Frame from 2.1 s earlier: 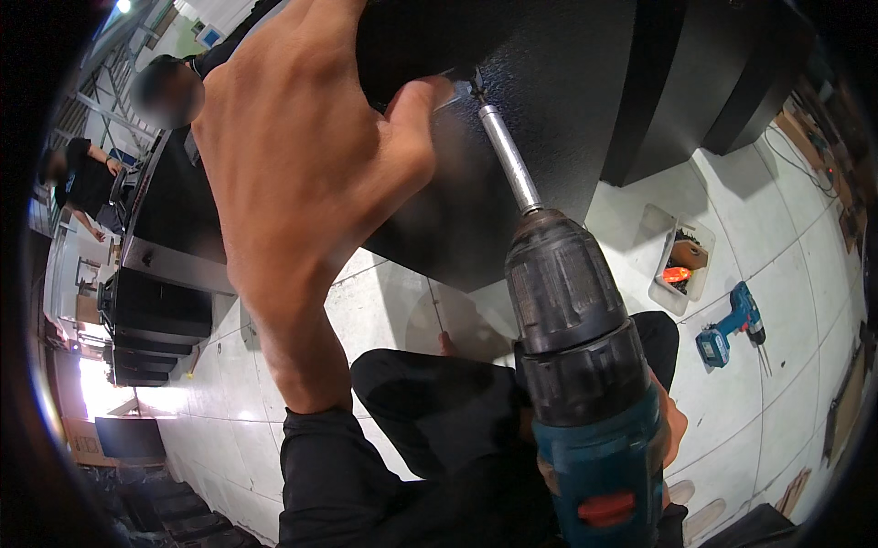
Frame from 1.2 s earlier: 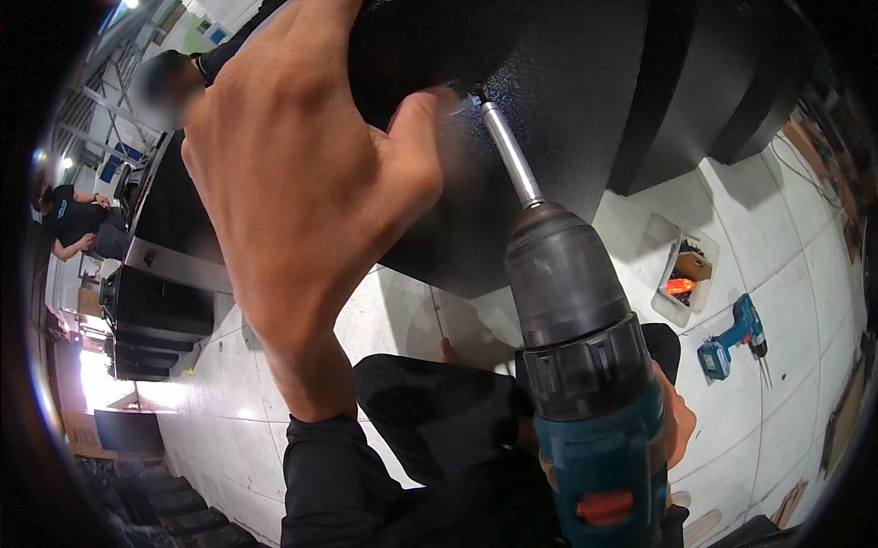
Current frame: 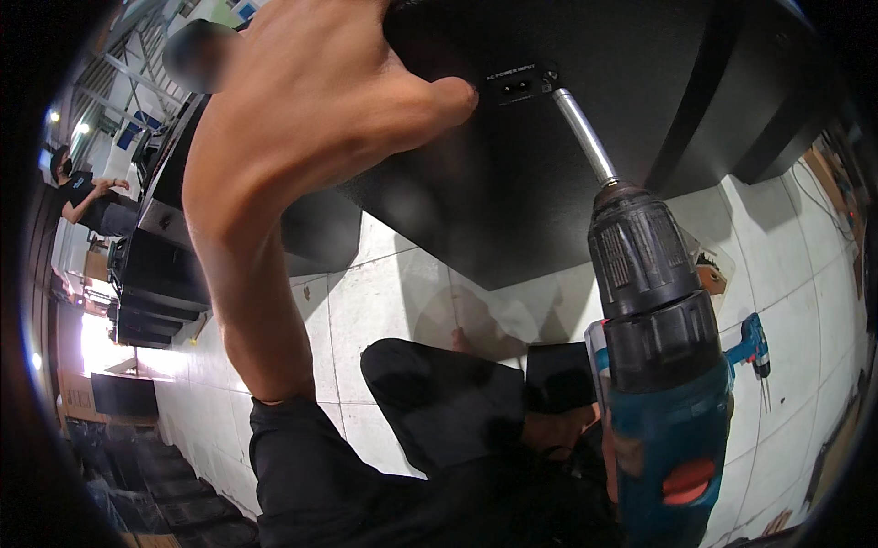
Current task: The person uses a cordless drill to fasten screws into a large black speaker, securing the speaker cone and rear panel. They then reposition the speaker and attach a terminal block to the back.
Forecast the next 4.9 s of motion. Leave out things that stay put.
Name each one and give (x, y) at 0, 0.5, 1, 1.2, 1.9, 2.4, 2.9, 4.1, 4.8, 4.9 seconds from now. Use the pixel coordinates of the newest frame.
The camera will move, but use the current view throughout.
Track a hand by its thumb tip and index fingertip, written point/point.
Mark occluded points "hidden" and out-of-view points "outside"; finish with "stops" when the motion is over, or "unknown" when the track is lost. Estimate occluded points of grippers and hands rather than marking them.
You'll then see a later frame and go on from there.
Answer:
teal cordless drill with silver bit holder: (664, 384) (640, 391) (664, 439) (684, 441) (691, 455) (709, 455) (675, 463) (644, 447) stops
small black screw: hidden hidden hidden hidden hidden hidden (602, 321) (510, 233) (522, 257) (516, 241)
left hand: (472, 107)/outside (514, 126)/outside (484, 98)/outside (660, 228)/(703, 188) (684, 312)/(684, 309) (715, 280)/(711, 287) (598, 289)/(599, 300) (472, 215)/(514, 220) (475, 242)/(526, 240) (475, 231)/(526, 230)
right hand: (603, 394)/(637, 347) (620, 389)/(652, 343) (660, 428)/(685, 394) (657, 449)/(677, 430) (674, 466)/(679, 444) (682, 468)/(689, 444) (669, 476)/(655, 434) (611, 460)/(609, 413) (660, 443)/(607, 410) (680, 422)/(611, 415)

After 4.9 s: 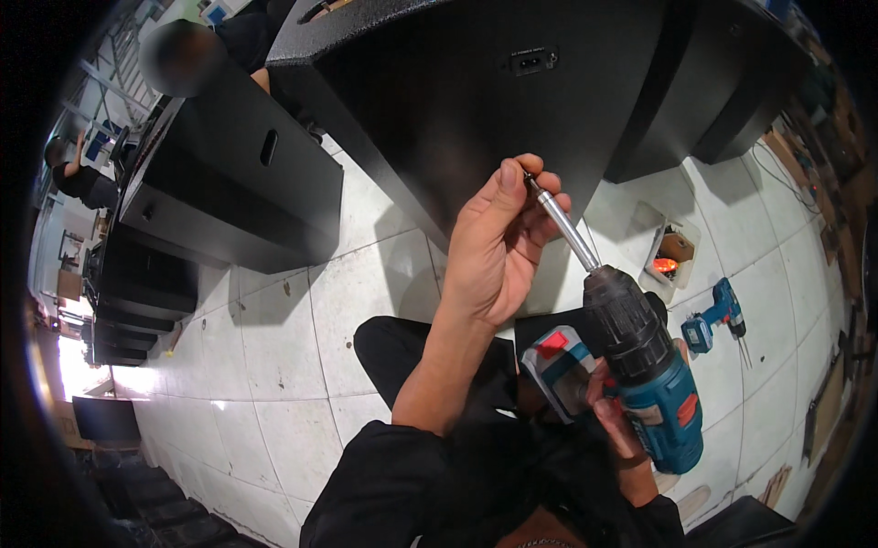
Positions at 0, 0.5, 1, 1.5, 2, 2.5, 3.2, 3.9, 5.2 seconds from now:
teal cordless drill with silver bit holder: (648, 381) (628, 337) (623, 337) (625, 338) (626, 345) (626, 347) (630, 352) (615, 353) (616, 331)
small black screw: (525, 174) (516, 77) (513, 75) (509, 74) (510, 73) (509, 73) (508, 73) (499, 91) (502, 86)
left hand: (490, 167)/(533, 165) (505, 88)/(538, 81) unknown
right hand: (675, 351)/(611, 349) (674, 320)/(611, 307) (648, 340)/(605, 316) (651, 339)/(610, 314) (656, 348)/(616, 315) (648, 357)/(613, 320) (632, 347)/(617, 329) (613, 310)/(590, 287) (634, 284)/(582, 256)

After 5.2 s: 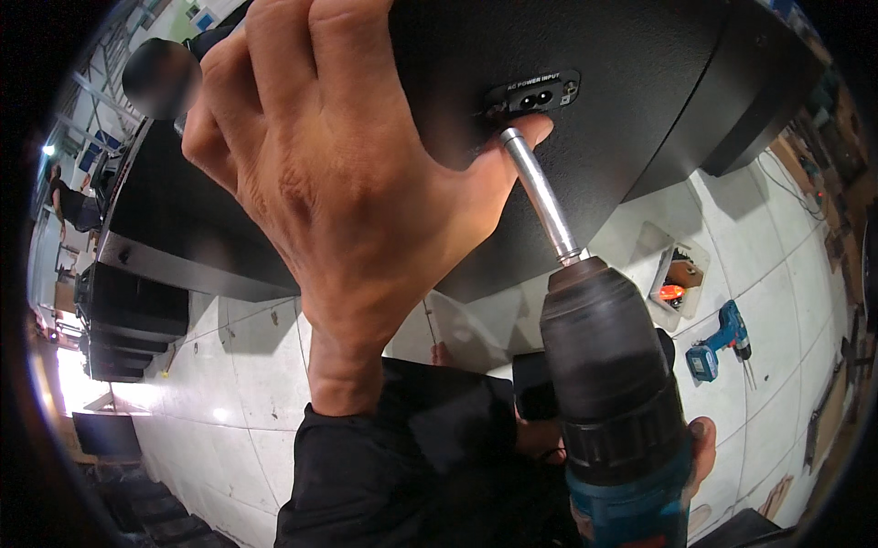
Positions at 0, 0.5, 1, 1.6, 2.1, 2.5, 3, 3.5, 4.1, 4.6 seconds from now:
teal cordless drill with silver bit holder: (620, 445) (632, 445) (610, 424) (682, 456) (664, 467) (659, 459) (666, 453) outside stops
large black speaker cabinet: (480, 137) (480, 137) (480, 137) (480, 137) (480, 137) (480, 137) (480, 137) (480, 137) (483, 94) (476, 85)
left hand: (491, 131)/outside (492, 130)/outside (438, 119)/outside (487, 111)/outside (524, 78)/outside outside/(290, 27) (501, 92)/outside (403, 121)/(318, 26) outside outside
right hand: (647, 368)/(589, 321) (718, 398)/(625, 383) (652, 434)/(629, 380) (658, 435)/(694, 405) (655, 461)/(677, 447) (649, 462)/(671, 437) (656, 445)/(673, 418) (657, 338)/(677, 306) unknown

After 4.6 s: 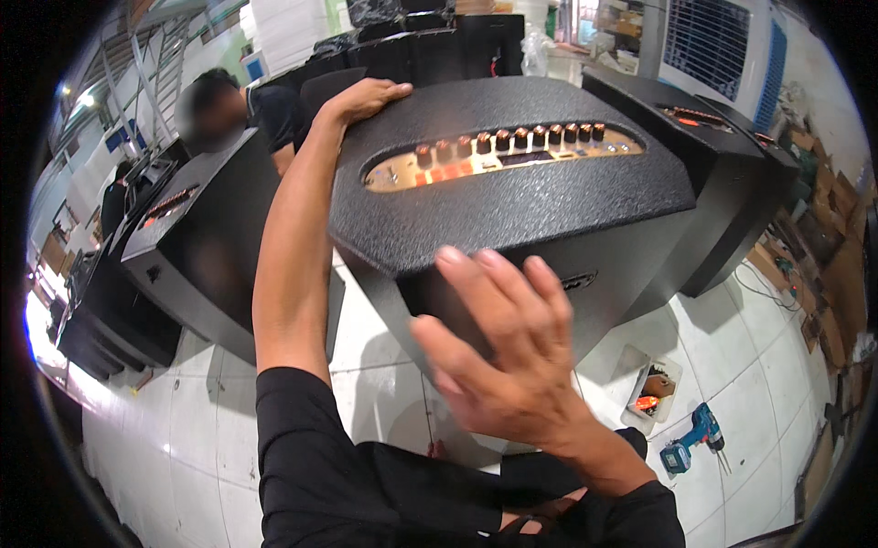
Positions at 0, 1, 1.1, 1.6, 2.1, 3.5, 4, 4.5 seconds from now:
large black speaker cabinet: (501, 226) (451, 276) (448, 285) (452, 268) (442, 271) (430, 275) (500, 260) (480, 263)
left hand: (407, 91)/(403, 96) (274, 186)/(278, 202) (271, 187)/(281, 207) (325, 146)/(325, 171) (276, 216)/(281, 257) (270, 194)/(274, 180) (377, 236)/(336, 197) (416, 401)/(404, 374)
right hand: (453, 356)/(424, 330) (573, 352)/(661, 275) (584, 338)/(663, 273) (479, 380)/(558, 367) (575, 309)/(606, 262) (512, 369)/(576, 280) (584, 313)/(592, 289) (523, 478)/(523, 465)

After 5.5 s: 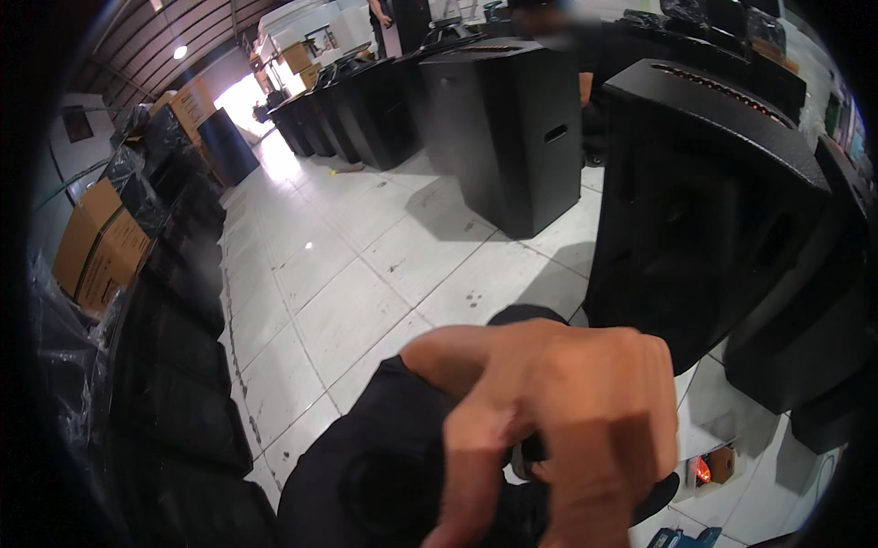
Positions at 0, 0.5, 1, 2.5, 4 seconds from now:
left hand: (464, 540)/outside (565, 413)/(669, 414) (593, 329)/(589, 337) (577, 403)/(567, 396) (578, 404)/(569, 399)
right hand: (575, 448)/(582, 438) (593, 438)/(604, 426) (599, 415)/(605, 411) (571, 386)/(571, 386) (574, 385)/(579, 379)

